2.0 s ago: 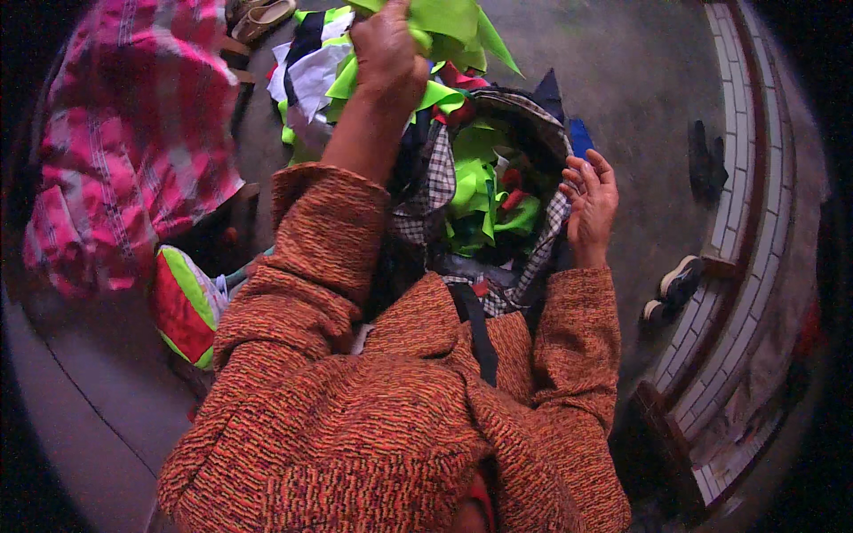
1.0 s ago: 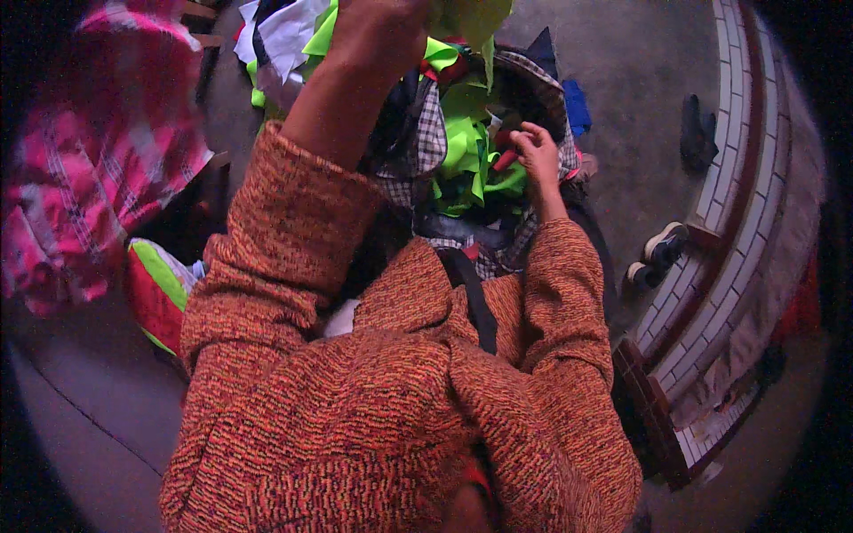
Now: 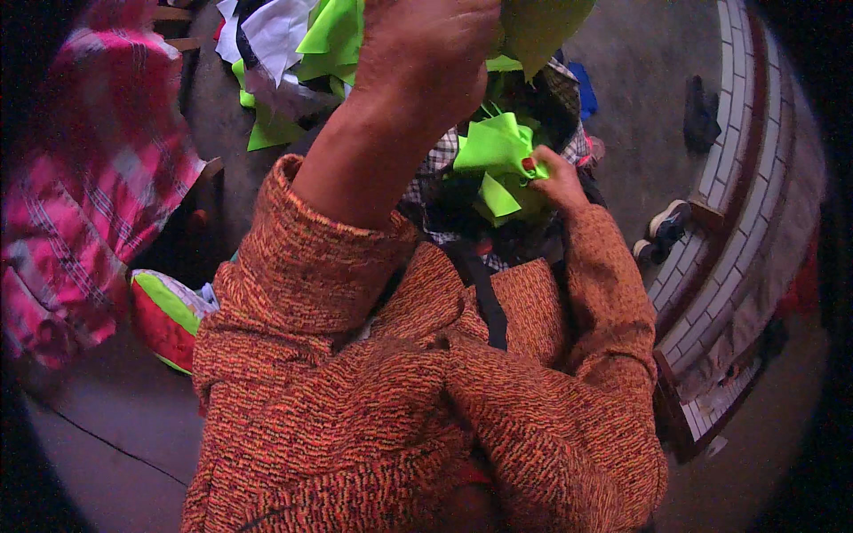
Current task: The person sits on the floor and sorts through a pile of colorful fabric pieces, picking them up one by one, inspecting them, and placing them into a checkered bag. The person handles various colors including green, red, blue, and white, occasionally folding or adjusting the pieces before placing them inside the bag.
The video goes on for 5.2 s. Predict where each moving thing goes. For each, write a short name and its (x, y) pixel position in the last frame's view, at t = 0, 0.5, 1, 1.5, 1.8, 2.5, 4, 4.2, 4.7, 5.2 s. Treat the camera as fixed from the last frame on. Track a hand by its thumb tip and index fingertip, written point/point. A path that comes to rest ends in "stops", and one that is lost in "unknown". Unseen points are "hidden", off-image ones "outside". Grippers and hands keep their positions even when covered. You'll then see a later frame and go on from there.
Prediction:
bunch of neon green fabric scraps: (540, 27) (536, 26) (588, 32) (594, 60) (575, 50) (327, 25) hidden hidden hidden hidden
bunch of neon and dark green fabric scraps: (498, 157) (526, 140) (603, 145) (632, 126) (628, 107) (350, 29) (330, 10) stops
bunch of green and teal fabric scraps: hidden hidden hidden hidden (472, 162) (472, 162) (472, 162) (460, 159) (482, 156) (485, 188)
left hand: outside outside (567, 56)/(582, 36) (570, 156)/(577, 86) (531, 66)/(563, 28) outside (456, 63)/(482, 19) (442, 70)/(480, 18) (475, 76)/(507, 28) (487, 80)/(514, 36)
right hand: (533, 185)/(528, 161) (560, 163)/(561, 137) (632, 159)/(613, 122) (618, 149)/(607, 109) (659, 152)/(632, 111) (645, 131)/(620, 109) (500, 131)/(533, 129) (461, 137)/(491, 124) (440, 173)/(433, 155) (506, 193)/(511, 155)

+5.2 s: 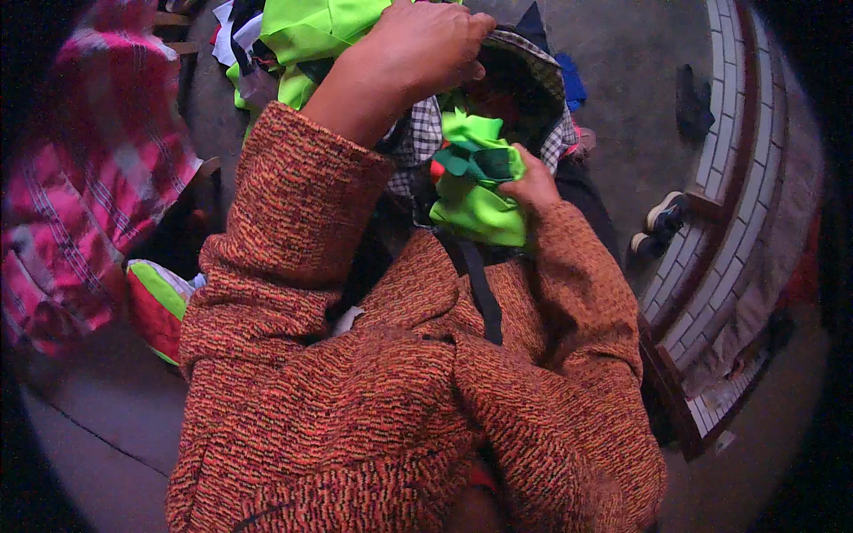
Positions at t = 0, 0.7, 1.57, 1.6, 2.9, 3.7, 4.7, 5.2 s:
bunch of green and teal fabric scraps: (477, 180) (522, 148) (446, 35) (424, 30) (346, 45) (334, 2) stops
bunch of multicolored fabric scraps: hidden hidden (459, 156) (459, 156) (459, 156) (459, 156) (450, 173) (448, 169)
left hand: (471, 67)/(496, 24) (517, 178)/(554, 80) outside outside (347, 46)/(348, 2) (411, 45)/outside (445, 64)/(484, 16) (470, 67)/(497, 23)
right hand: (499, 187)/(503, 149) (543, 136)/(540, 97) (636, 114)/(602, 91) (629, 110)/(599, 92) (596, 94)/(585, 89) (465, 115)/(488, 108) (468, 173)/(470, 174) (456, 163)/(477, 154)

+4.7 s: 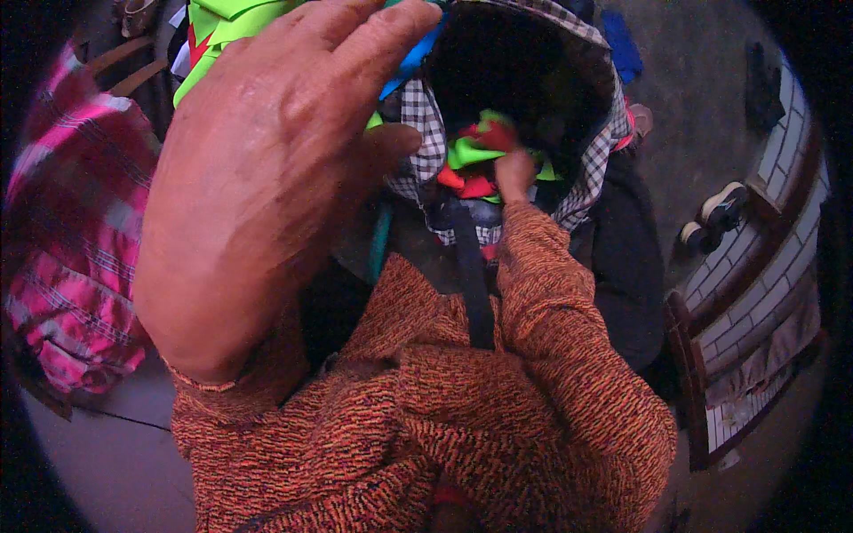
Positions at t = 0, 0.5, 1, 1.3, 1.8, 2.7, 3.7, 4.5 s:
bunch of multicolored fabric scraps: (482, 157) (478, 156) (476, 147) (468, 147) (527, 134) hidden hidden hidden
left hand: (390, 131)/(461, 13) (430, 140)/(493, 27) (380, 135)/(448, 23) (393, 130)/(467, 18) (392, 120)/(419, 23) (459, 126)/(478, 72) (473, 126)/(522, 63) (482, 210)/(487, 144)
right hand: (504, 157)/(507, 157) (488, 149)/(517, 134) (455, 151)/(470, 132) (473, 151)/(479, 137) (524, 138)/(535, 113) unknown

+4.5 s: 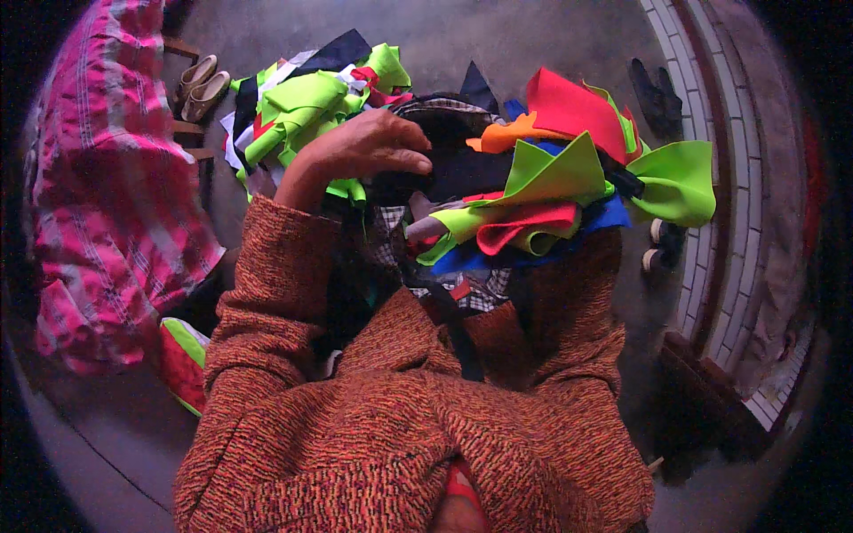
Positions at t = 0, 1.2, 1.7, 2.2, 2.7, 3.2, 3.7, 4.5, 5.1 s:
bunch of multicolored fabric scraps: hidden hidden (556, 177) (567, 170) (574, 171) (586, 175) (591, 176) stops
black fabric piece: (464, 171) (441, 175) (439, 153) (462, 137) (455, 122) (484, 112) hidden hidden hidden
dark blue fabric piece: hidden hidden hidden (544, 177) (544, 172) (567, 167) (554, 169) (458, 113) hidden
neon green fabric piece: hidden hidden hidden hidden hidden hidden hidden (551, 163) (544, 180)
left hand: (425, 171)/(424, 152) (442, 158)/(430, 157) (431, 141)/(434, 132) (452, 136)/(456, 129) (422, 85)/(430, 83) (461, 119)/(458, 103) (530, 182)/(524, 161) (447, 122)/(443, 124) (514, 179)/(524, 156)

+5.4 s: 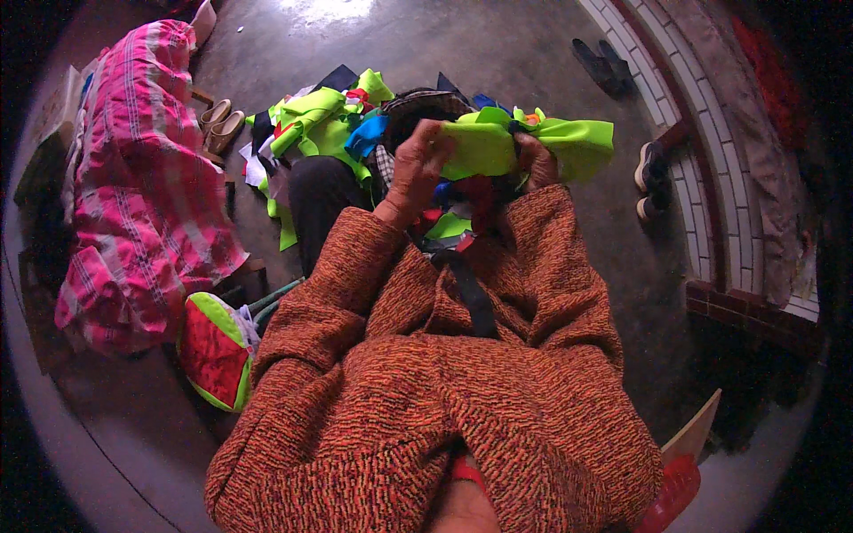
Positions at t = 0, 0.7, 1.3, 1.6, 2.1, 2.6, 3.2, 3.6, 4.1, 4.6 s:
bunch of multicolored fabric scraps: (536, 140) (535, 142) (536, 140) (536, 138) (541, 141) (524, 139) (520, 140) (514, 140) (532, 142) (530, 140)
neon green fabric piece: (469, 147) (415, 169) (423, 207) stops
neon green fabric piece: hidden (478, 165) (471, 168) (451, 166) (396, 158) (430, 188) stops
neon green fabric strip: hidden hidden hidden hidden hidden (470, 152) (464, 159) (460, 158) (434, 152) (436, 165)
left hand: (448, 144)/(447, 136) (413, 152)/(408, 145) (453, 163)/(448, 151) (422, 156)/(426, 154) (386, 151)/(388, 148) (435, 161)/(420, 133) (434, 148)/(432, 141) (443, 155)/(445, 151) (397, 142)/(398, 142) (423, 158)/(415, 147)
right hand: (519, 134)/(510, 121) (521, 134)/(521, 121) (518, 139)/(520, 125) (518, 134)/(516, 121) (528, 130)/(527, 121) (504, 144)/(502, 127) (493, 146)/(488, 133) (485, 148)/(477, 139) (509, 135)/(505, 127) (504, 146)/(499, 135)

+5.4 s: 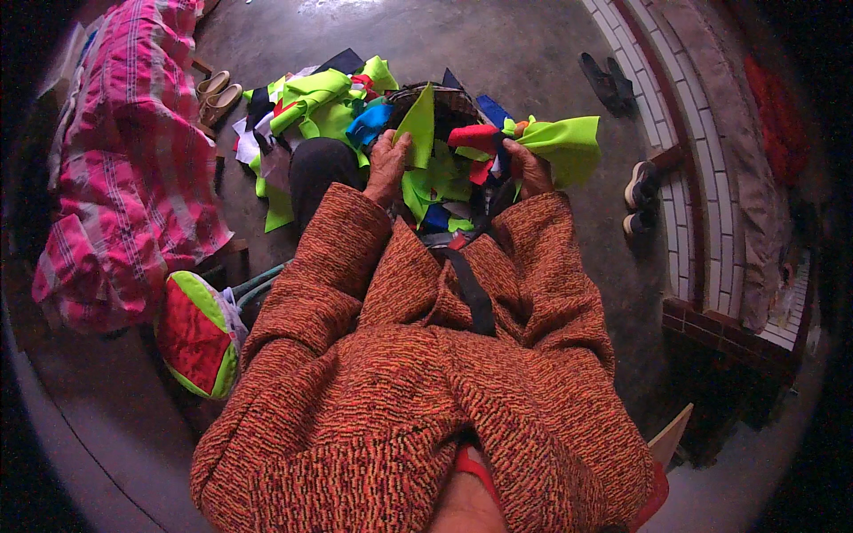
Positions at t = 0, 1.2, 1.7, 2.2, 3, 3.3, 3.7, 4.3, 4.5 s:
bunch of multicolored fabric scraps: (533, 144) (526, 137) (519, 137) (520, 138) (491, 140) (500, 147) (498, 143) (475, 150) (463, 157)
red fabric piece: (473, 137) (440, 147) (431, 165) (422, 182) hidden hidden hidden hidden hidden
small neon green fabric piece: hidden (481, 142) (459, 147) (436, 134) hidden hidden hidden hidden hidden
large neon green fabric piece: hidden hidden (549, 129) (541, 131) (464, 126) (443, 154) (406, 139) (418, 198) (418, 198)
left hand: (407, 135)/(410, 138) (422, 139)/(424, 139) (435, 153)/(421, 134) (411, 135)/(415, 134) (434, 144)/(428, 130) (437, 152)/(440, 150) (396, 127)/(401, 128) (437, 152)/(434, 136) (442, 160)/(439, 145)
right hand: (508, 141)/(513, 128) (493, 144)/(491, 131) (491, 146)/(490, 129) (486, 148)/(485, 132) (467, 163)/(469, 145) (468, 161)/(475, 139) (485, 140)/(477, 130) (449, 178)/(446, 157) (444, 186)/(440, 159)

